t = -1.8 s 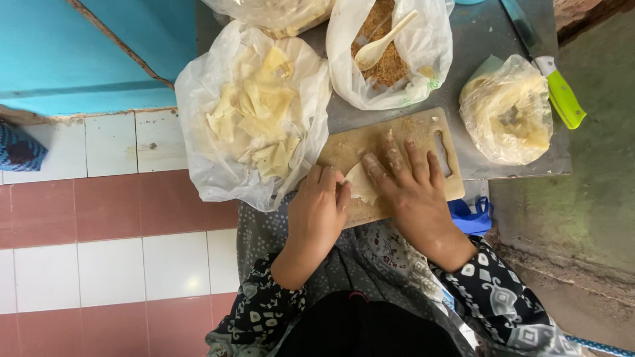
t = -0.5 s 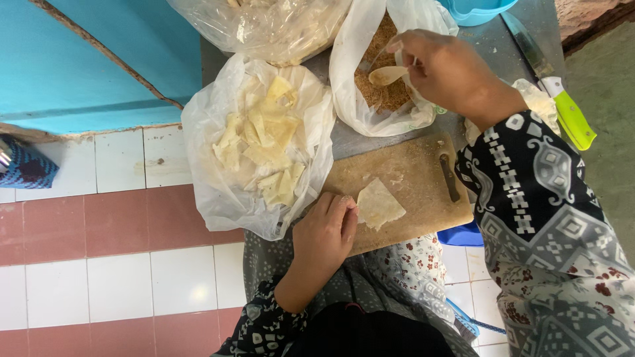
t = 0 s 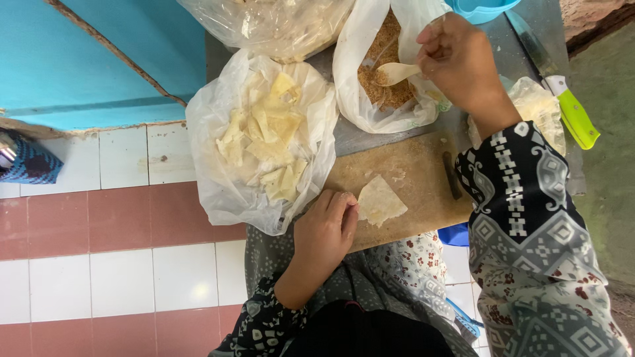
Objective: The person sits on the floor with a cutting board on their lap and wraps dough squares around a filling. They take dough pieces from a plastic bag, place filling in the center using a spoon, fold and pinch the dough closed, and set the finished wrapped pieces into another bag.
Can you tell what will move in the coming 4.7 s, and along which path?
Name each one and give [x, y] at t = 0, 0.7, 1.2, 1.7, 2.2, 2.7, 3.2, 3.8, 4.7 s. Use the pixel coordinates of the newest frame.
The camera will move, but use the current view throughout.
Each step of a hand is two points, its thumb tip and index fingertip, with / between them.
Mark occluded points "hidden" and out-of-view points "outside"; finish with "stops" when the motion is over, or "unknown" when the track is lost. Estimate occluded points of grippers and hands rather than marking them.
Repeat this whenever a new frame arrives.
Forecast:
cream plastic spoon: [401, 71] [387, 195] [381, 190] [376, 58] stops
thin pale dough wrapper: [379, 201] [369, 203] [368, 202] [370, 196] [360, 187] stops
left hand: [355, 207]/[351, 206] [348, 201]/[344, 196] [352, 203]/[350, 195] [359, 203]/[358, 196] [354, 202]/[348, 194] [345, 208]/[346, 197] [349, 200]/[349, 192] [346, 196]/[342, 189] [351, 191]/[358, 165]
right hand: [418, 58]/[422, 42] [408, 204]/[412, 193] [392, 218]/[390, 213] [387, 200]/[403, 189] [365, 195]/[375, 159] [378, 222]/[361, 195] [361, 197]/[378, 190] [361, 203]/[370, 185] [361, 195]/[371, 171]

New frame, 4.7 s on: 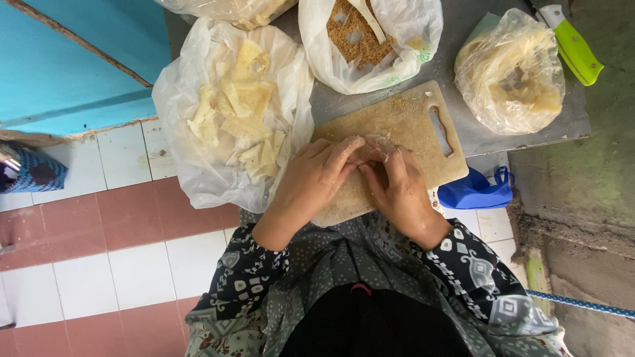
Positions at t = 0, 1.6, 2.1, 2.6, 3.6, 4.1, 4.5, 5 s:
thin pale dough wrapper: [361, 157] [357, 124] hidden hidden hidden hidden hidden hidden
thin pale dough wrapper: hidden hidden hidden [269, 74] [285, 91] [309, 148] [337, 122] [315, 150]
thin pale dough wrapper: hidden hidden hidden hidden [247, 117] [268, 116] [269, 121] [260, 137]
left hand: [353, 167]/[357, 137] [152, 183]/[94, 195] [200, 125]/[191, 116] [240, 101]/[237, 92] [249, 123]/[237, 103] [281, 130]/[254, 103] [266, 130]/[252, 108] [295, 155]/[320, 139]
right hand: [365, 169]/[372, 141] [345, 111]/[341, 52] unknown

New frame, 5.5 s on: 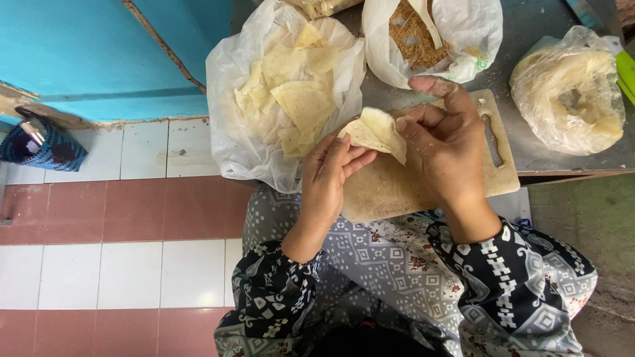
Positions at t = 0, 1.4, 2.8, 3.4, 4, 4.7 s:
thin pale dough wrapper: [376, 134] [316, 147] [400, 168] [401, 167] [406, 167] [396, 181]
left hand: [341, 137]/[362, 129] [331, 159]/[308, 131] [379, 174]/[376, 153] [379, 174]/[377, 152] [384, 172]/[375, 169] [380, 181]/[372, 184]
right hand: [403, 121]/[416, 82] [359, 137]/[355, 100] [626, 124]/[595, 112] [592, 129]/[555, 117] [600, 118]/[565, 109] [436, 187]/[397, 154]

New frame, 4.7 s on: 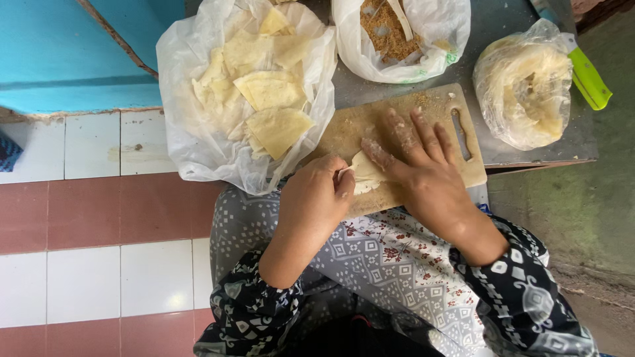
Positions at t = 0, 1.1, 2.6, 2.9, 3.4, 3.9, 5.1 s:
cream plastic spoon: [401, 15] [401, 15] [391, 21] [394, 27] [407, 143] [392, 162] [399, 4]
thin pale dough wrapper: [365, 173] [372, 167] [371, 157] [369, 158] [368, 161] [375, 152] [373, 155]
left hand: [349, 173]/[342, 176] [349, 166]/[342, 169] [356, 159]/[348, 150] [345, 160]/[341, 153] [341, 161]/[336, 155] [350, 156]/[347, 147] [360, 173]/[357, 161]
right hand: [404, 177]/[366, 145] [421, 152]/[399, 126] [407, 11]/[403, 8] [416, 13]/[412, 11] [442, 137]/[437, 132] [414, 209]/[402, 190] [390, 174]/[399, 170]

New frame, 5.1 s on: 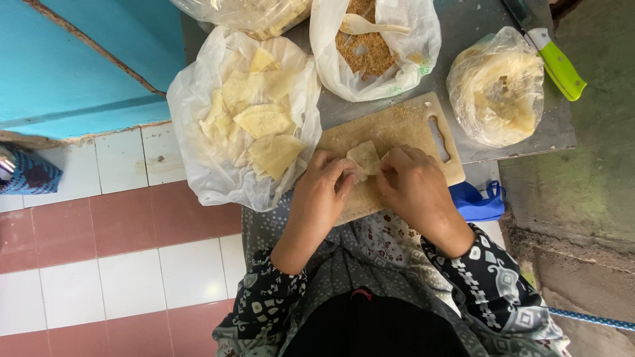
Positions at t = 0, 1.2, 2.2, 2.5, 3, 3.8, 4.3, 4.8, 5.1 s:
thin pale dough wrapper: [363, 160] [361, 157] [360, 159] [361, 158] [363, 157] [361, 154] [360, 154] [365, 144] [363, 144]
left hand: [353, 176]/[349, 166] [349, 178]/[350, 169] [347, 176]/[348, 164] [352, 171]/[346, 164] [350, 166]/[353, 155] [349, 167]/[356, 132] [351, 163]/[358, 125] [353, 151]/[365, 110] [353, 151]/[366, 106]
right hand: [380, 174]/[388, 170] [375, 194]/[368, 178] [367, 184]/[362, 166] [367, 173]/[370, 165] [361, 175]/[367, 164] [360, 170]/[363, 155] [359, 165]/[362, 149] [362, 157]/[366, 141] [365, 158]/[365, 132]

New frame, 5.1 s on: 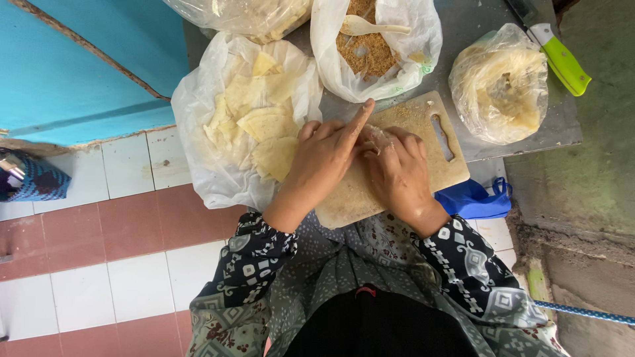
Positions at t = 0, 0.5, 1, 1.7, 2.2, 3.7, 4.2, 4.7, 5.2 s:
thin pale dough wrapper: [366, 142] [338, 135] hidden hidden hidden hidden hidden hidden hidden
thin pale dough wrapper: [276, 156] [276, 156] [276, 156] [305, 145] [322, 128] hidden hidden hidden hidden
thin pale dough wrapper: hidden hidden hidden hidden hidden hidden [298, 164] [396, 181] [383, 168]
left hand: [356, 149]/[369, 103] [239, 156]/[184, 127] [246, 156]/[238, 141] [300, 145]/[295, 138] [267, 135]/[273, 128] [257, 158]/[242, 144] [290, 166]/[273, 140] [387, 177]/[393, 131] [372, 170]/[360, 134]
right hand: [369, 155]/[368, 129] [345, 132]/[336, 96] [259, 11]/outside [315, 135]/[315, 94] [339, 116]/[341, 84] [278, 117]/[254, 94] [305, 152]/[294, 124] [500, 102]/[492, 85] [479, 103]/[468, 91]

